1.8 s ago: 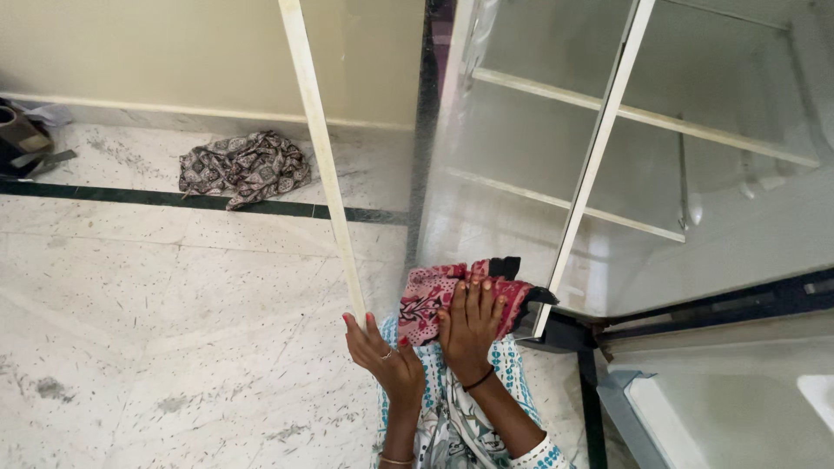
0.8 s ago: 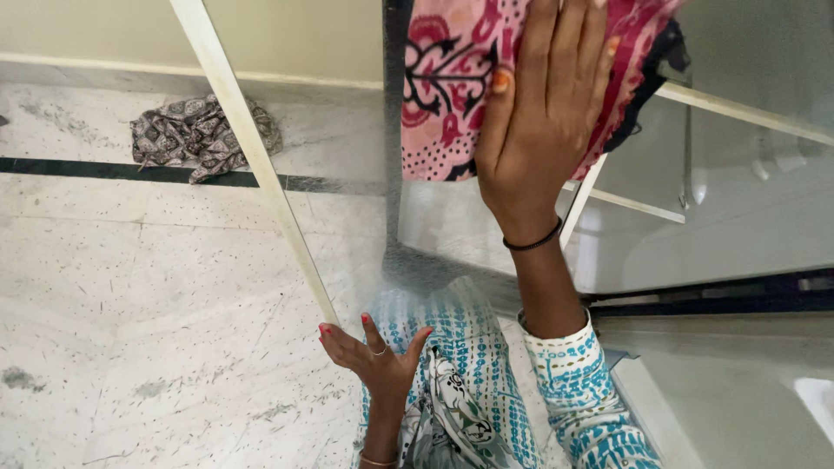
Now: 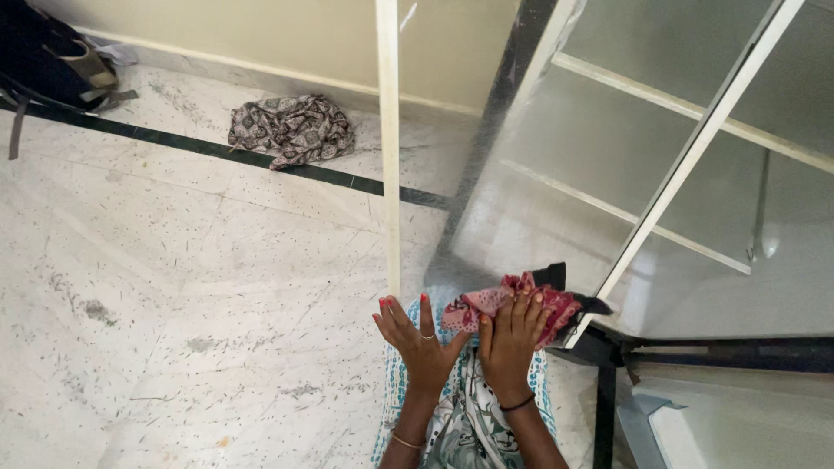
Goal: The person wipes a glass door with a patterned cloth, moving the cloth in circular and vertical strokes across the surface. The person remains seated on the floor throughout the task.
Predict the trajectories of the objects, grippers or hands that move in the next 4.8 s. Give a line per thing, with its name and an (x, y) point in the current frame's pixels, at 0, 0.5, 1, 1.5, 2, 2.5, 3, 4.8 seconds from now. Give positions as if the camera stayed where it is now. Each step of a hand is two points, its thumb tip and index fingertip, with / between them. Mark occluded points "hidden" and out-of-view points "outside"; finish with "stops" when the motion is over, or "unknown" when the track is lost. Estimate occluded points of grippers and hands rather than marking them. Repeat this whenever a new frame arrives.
glass fridge shelf with white trim: (521, 163) (527, 160) (528, 174) (533, 169) (531, 183) (491, 194) (483, 186) (499, 176)
pink and black patterned cloth: (519, 306) (559, 233) (662, 37) (615, 151) (513, 329) (530, 220) (540, 174) hidden
left hand: (473, 329)/(423, 297) (479, 333)/(426, 301) (478, 333)/(424, 303) (482, 328)/(429, 297) (471, 339)/(430, 301) (461, 345)/(439, 315) (470, 343)/(438, 312) (469, 340)/(439, 311)
right hand: (486, 318)/(508, 296) (541, 241)/(559, 203) (623, 42)/outside (577, 165)/(592, 152) (486, 344)/(489, 341) (516, 223)/(542, 182) (492, 166)/(549, 106) unknown

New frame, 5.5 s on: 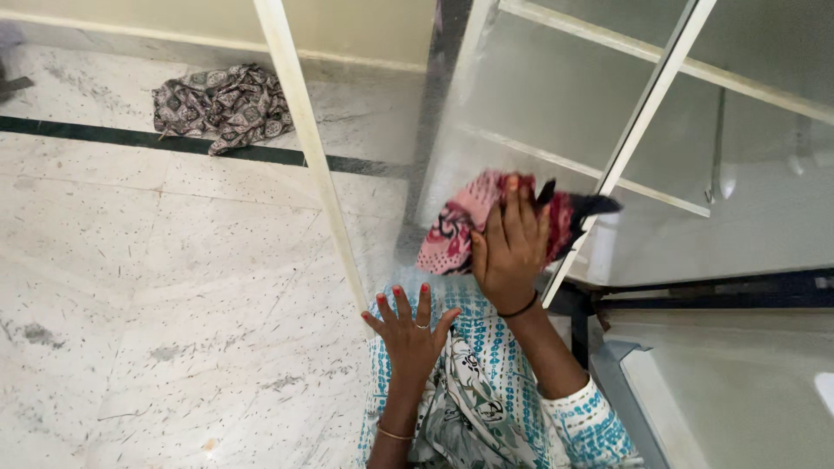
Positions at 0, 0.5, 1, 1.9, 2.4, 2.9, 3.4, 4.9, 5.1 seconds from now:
glass fridge shelf with white trim: (467, 130) (472, 135) (458, 141) (442, 135) (462, 146) (469, 149) (459, 146) (488, 147) (488, 148)
pink and black patterned cloth: (506, 224) (509, 274) (651, 63) (563, 229) (541, 305) (552, 269) outside (546, 281) (546, 294)
left hand: (459, 310)/(424, 287) (459, 317)/(425, 290) (470, 316)/(420, 294) (467, 313)/(416, 290) (470, 318)/(421, 290) (472, 320)/(423, 289) (472, 317)/(422, 289) (480, 315)/(431, 284) (480, 319)/(431, 286)
right hand: (477, 230)/(495, 199) (492, 272)/(506, 242) outside/(610, 20) (582, 230)/(570, 233) (554, 306)/(559, 295) (586, 245)/(583, 241) outside (576, 268)/(567, 268) (581, 281)/(566, 281)

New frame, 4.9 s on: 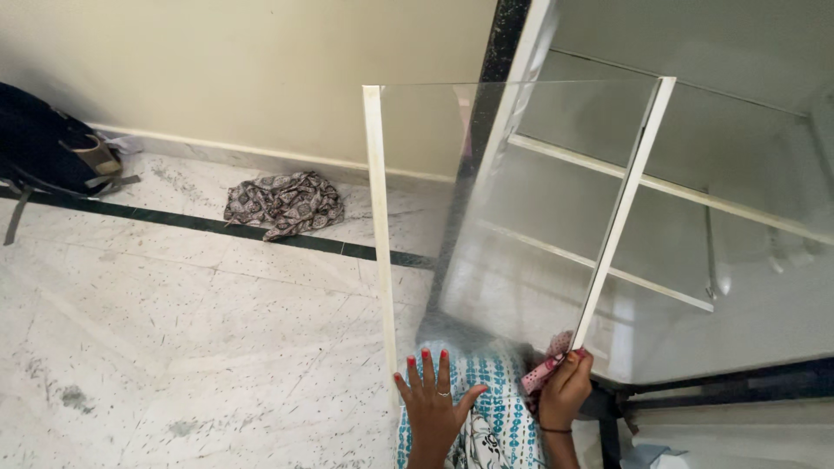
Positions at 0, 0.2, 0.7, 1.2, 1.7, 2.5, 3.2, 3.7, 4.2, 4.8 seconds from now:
glass fridge shelf with white trim: (495, 241) (495, 241) (479, 252) (470, 249) (462, 245) (483, 221) (482, 211) (500, 225) (481, 237) (465, 244)
pink and black patterned cloth: (547, 365) (549, 380) (637, 290) (570, 294) (575, 293) (540, 305) (521, 311) (535, 318) (597, 143) (584, 168)
left hand: (485, 392)/(441, 354) (484, 395)/(440, 355) (481, 399)/(435, 359) (477, 398)/(432, 357) (475, 395)/(431, 357) (482, 356)/(469, 339) (434, 359)/(408, 354) (426, 362)/(392, 349) (427, 369)/(420, 346) (441, 372)/(415, 352)
right hand: (574, 353)/(567, 354) (581, 369)/(568, 368) (628, 326)/(608, 281) (548, 305)/(555, 290) (535, 295)/(544, 274) (516, 306)/(513, 292) (488, 316)/(502, 293) (492, 317)/(511, 284) (561, 124)/(593, 75) (536, 172)/(558, 128)

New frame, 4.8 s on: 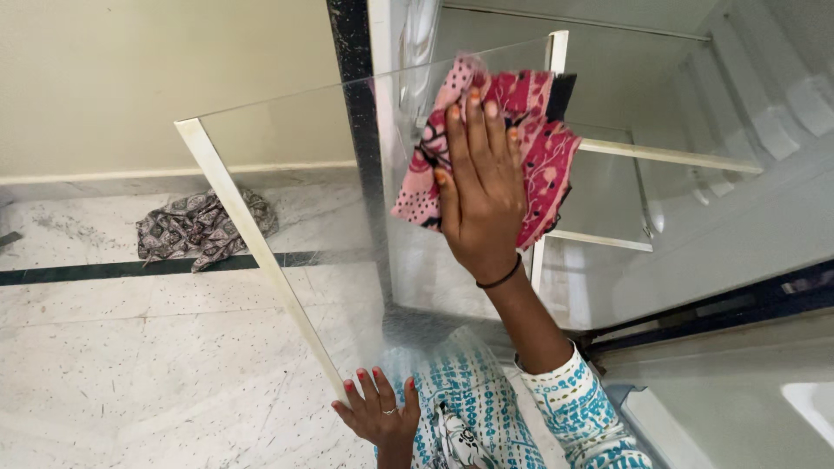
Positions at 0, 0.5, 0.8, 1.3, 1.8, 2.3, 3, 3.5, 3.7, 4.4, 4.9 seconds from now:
glass fridge shelf with white trim: (404, 241) (413, 227) (433, 229) (435, 226) (449, 218) (451, 222) (436, 222) (424, 225) (420, 221) (430, 214) (423, 215)
pink and black patterned cloth: (493, 154) (490, 304) (484, 349) (476, 258) (368, 146) (404, 270) (504, 289) (519, 147) (522, 143) (487, 310) (480, 333)
left hand: (409, 378)/(375, 368) (407, 375)/(375, 361) (402, 378)/(383, 359) (402, 379)/(385, 360) (410, 378)/(389, 366) (403, 375)/(378, 372) (399, 381)/(379, 368) (413, 383)/(376, 375) (413, 384)/(375, 376) (404, 385)/(376, 370) (414, 374)/(413, 367)
right hand: (445, 166)/(455, 115) (449, 335)/(450, 306) (444, 380)/(441, 352) (430, 256)/(437, 216) (294, 179)/(269, 123) (355, 314)/(332, 290) (474, 290)/(481, 258) (493, 117)/(510, 63) (498, 105)/(516, 53) (444, 336)/(436, 313) (444, 369)/(435, 346)

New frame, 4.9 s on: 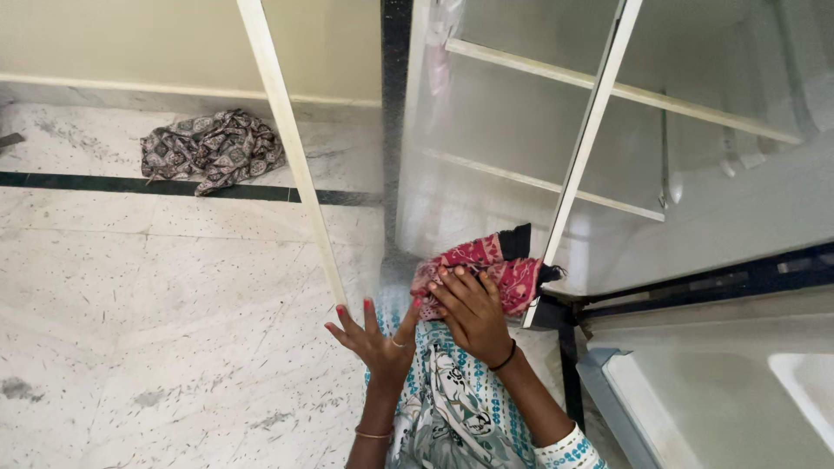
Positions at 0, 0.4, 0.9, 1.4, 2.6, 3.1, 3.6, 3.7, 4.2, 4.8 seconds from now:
pink and black patterned cloth: (482, 276) (483, 270) (479, 272) (478, 277) (517, 69) (515, 59) (508, 127) (503, 157) (495, 285) (471, 311)
left hand: (411, 312)/(412, 302) (408, 310)/(401, 305) (413, 317)/(417, 305) (411, 319)/(383, 302) (408, 318)/(387, 301) stops
right hand: (442, 308)/(435, 284) (462, 278)/(470, 261) (458, 274)/(465, 258) (438, 286)/(466, 256) (461, 46)/outside (468, 51)/outside (456, 143)/(509, 85) (454, 172)/(502, 119) (448, 304)/(472, 296) (435, 317)/(463, 283)

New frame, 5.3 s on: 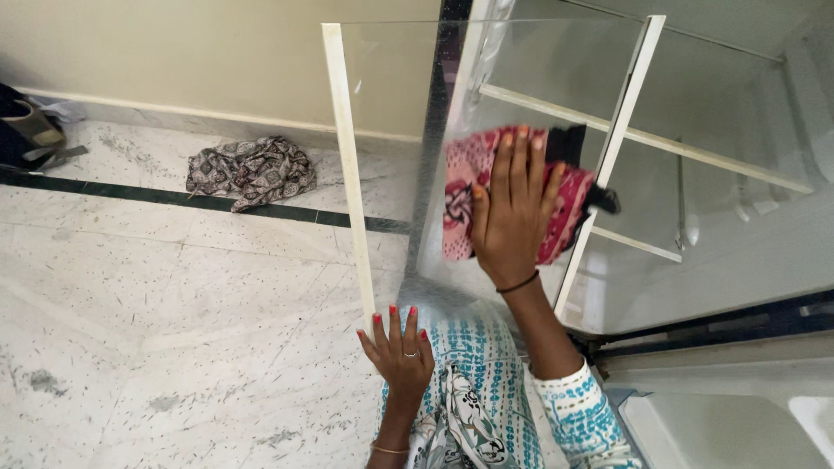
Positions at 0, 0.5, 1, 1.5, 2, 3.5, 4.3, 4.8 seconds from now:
glass fridge shelf with white trim: (476, 182) (482, 177) (481, 172) (476, 171) (480, 181) (506, 192) (504, 192) (497, 184)
pink and black patterned cloth: (519, 193) (538, 101) (536, 109) (521, 213) (494, 307) (530, 100) (653, 103) (633, 82)
left hand: (420, 330)/(412, 309) (429, 329)/(412, 310) (428, 328)/(412, 310) (428, 329)/(411, 311) (419, 338)/(395, 317) (484, 353)/(421, 323) (485, 350)/(417, 322) (482, 341)/(415, 319)
right hand: (478, 183)/(509, 136) (493, 86)/(534, 24) (487, 109)/(528, 50) (475, 222)/(499, 179) (456, 317)/(478, 286) (495, 90)/(493, 39) (672, 78)/(659, 90) (644, 74)/(674, 56)

